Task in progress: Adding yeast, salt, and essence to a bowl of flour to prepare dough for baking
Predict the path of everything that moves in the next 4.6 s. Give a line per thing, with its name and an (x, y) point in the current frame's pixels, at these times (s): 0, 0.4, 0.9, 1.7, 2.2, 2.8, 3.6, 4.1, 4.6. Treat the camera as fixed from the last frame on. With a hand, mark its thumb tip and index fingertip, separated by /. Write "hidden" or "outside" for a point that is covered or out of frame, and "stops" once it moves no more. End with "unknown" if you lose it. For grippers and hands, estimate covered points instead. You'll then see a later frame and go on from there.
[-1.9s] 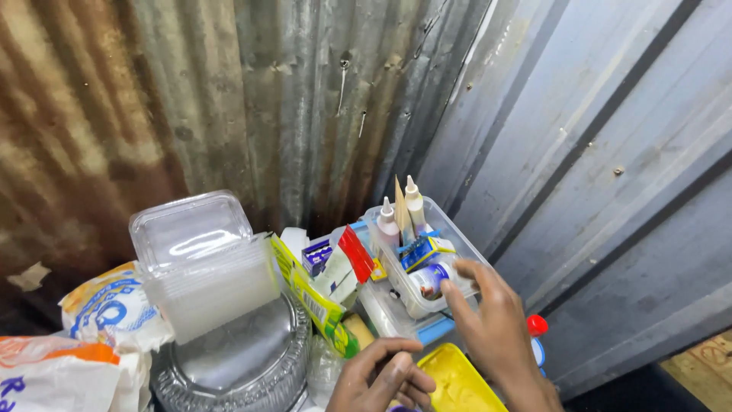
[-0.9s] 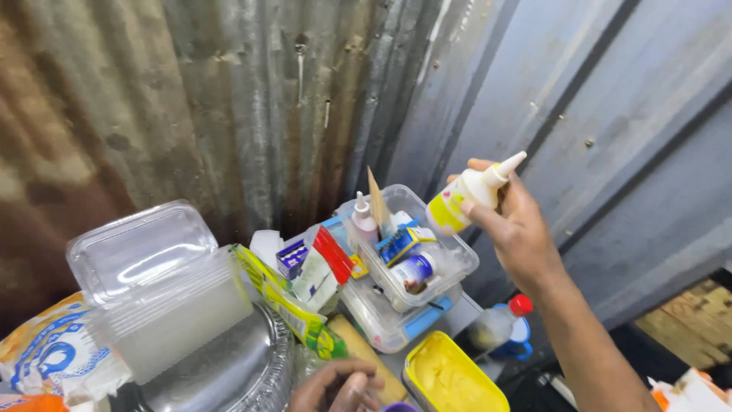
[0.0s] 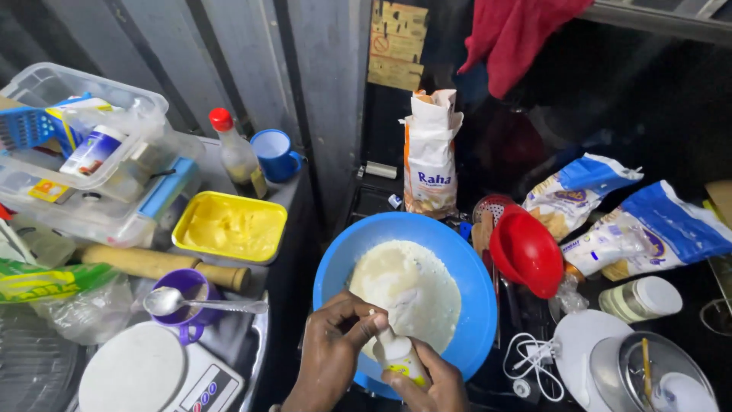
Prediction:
white squeeze bottle with yellow label: (401, 362) (456, 348) (459, 332) (468, 313) (470, 317) (462, 316) (463, 307) (461, 304) (480, 303)
left hand: (386, 313)/(381, 325) (340, 294)/(341, 311) (320, 310)/(326, 323) (301, 312)/(306, 324) (311, 314)/(316, 327) stops
right hand: (388, 372)/(390, 337) (442, 363)/(453, 338) (449, 342)/(467, 327) (461, 323)/(478, 308) (461, 325)/(478, 314) (454, 325)/(468, 311) (454, 313)/(473, 299) (453, 311)/(469, 297) (469, 309)/(493, 295)

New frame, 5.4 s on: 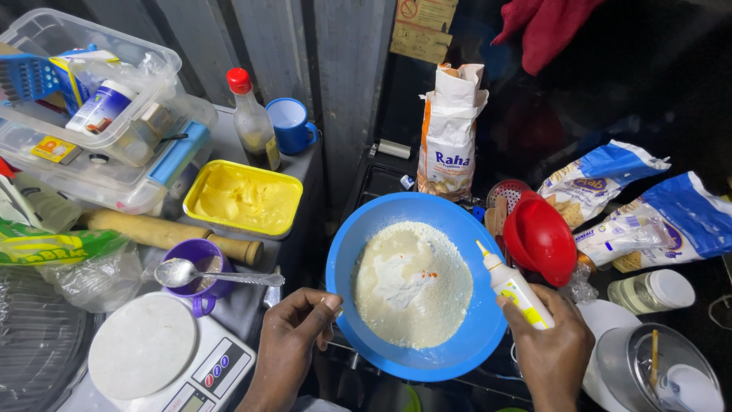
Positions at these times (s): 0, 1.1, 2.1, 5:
white squeeze bottle with yellow label: (517, 294) (480, 316) (465, 320) (5, 37)
left hand: (339, 296)/(339, 313) (341, 299)/(342, 314) (401, 267)/(411, 254) (186, 276)/(190, 264)
right hand: (504, 300)/(524, 289) (470, 324)/(481, 308) (454, 329)/(463, 305) (39, 33)/(55, 15)

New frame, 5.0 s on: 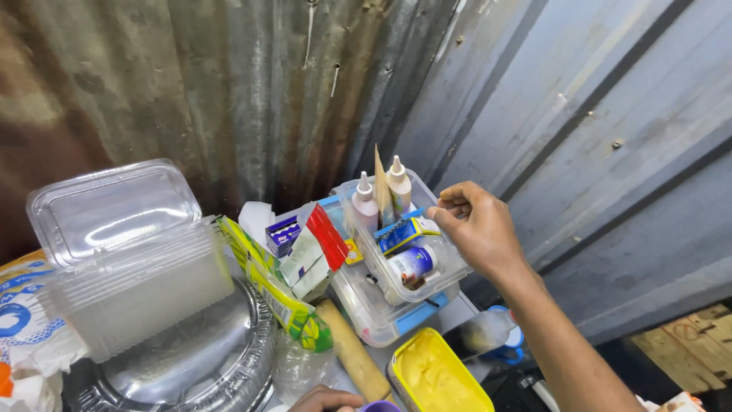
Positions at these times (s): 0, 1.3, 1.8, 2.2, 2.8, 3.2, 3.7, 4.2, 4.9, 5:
small blue and white jar: (413, 263) outside outside outside outside outside outside outside stops
round white jar lid: (431, 255) (505, 405) outside outside outside outside outside outside stops
left hand: (351, 411)/(356, 399) outside/(446, 382) outside outside outside outside outside outside outside outside
right hand: (429, 211)/(440, 202) (476, 392)/(466, 382) outside outside outside outside outside outside stops

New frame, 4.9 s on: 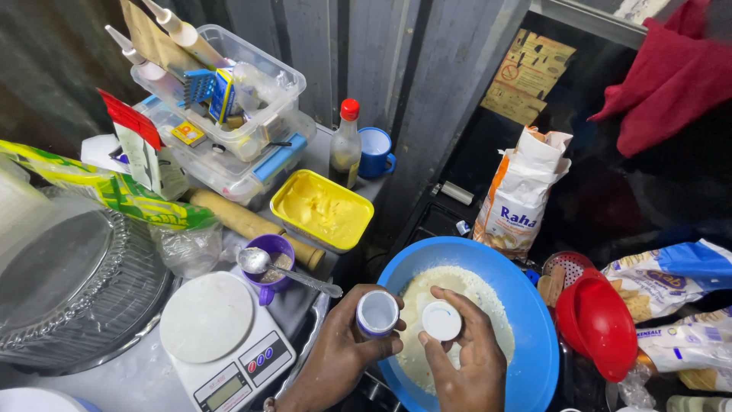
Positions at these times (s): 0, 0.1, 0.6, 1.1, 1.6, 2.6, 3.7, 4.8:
small blue and white jar: (376, 315) (377, 315) (374, 317) (366, 313) (387, 322) (395, 340) (363, 318) (401, 327)
round white jar lid: (440, 320) (442, 321) (429, 317) (412, 316) (423, 320) (581, 407) hidden hidden
plastic bag of table salt: (684, 344) (684, 344) (684, 344) (684, 344) (684, 344) (684, 344) (685, 344) (718, 343)
left hand: (405, 342)/(397, 305) (405, 342)/(398, 306) (400, 343)/(393, 304) (381, 338)/(376, 299) (382, 354)/(386, 308) (415, 373)/(414, 340) (384, 330)/(378, 326) (417, 349)/(414, 309)
right hand: (422, 335)/(444, 291) (423, 335)/(442, 291) (408, 329)/(426, 287) (393, 337)/(414, 286) (404, 339)/(425, 289) (608, 407)/(586, 400) (681, 347)/(678, 352) (702, 298)/(698, 292)

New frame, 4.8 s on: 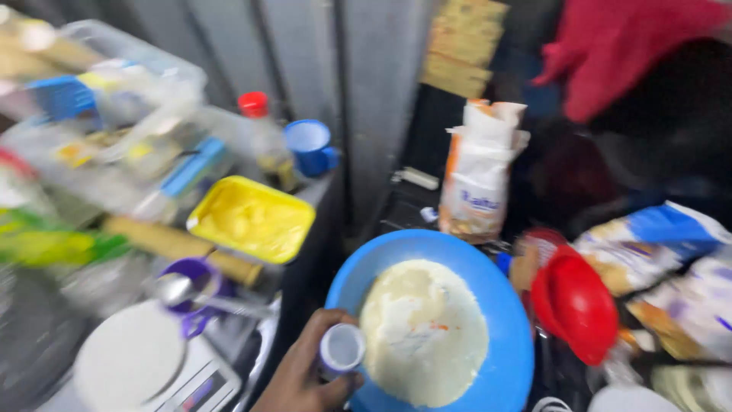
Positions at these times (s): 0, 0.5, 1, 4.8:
small blue and white jar: (341, 351) (144, 387) (109, 356) (107, 368)
plastic bag of table salt: (700, 307) (585, 272) (420, 222) (288, 288)
left hand: (359, 375)/(356, 329) (198, 394)/(170, 351) (154, 359)/(112, 330) (98, 355)/(155, 303)

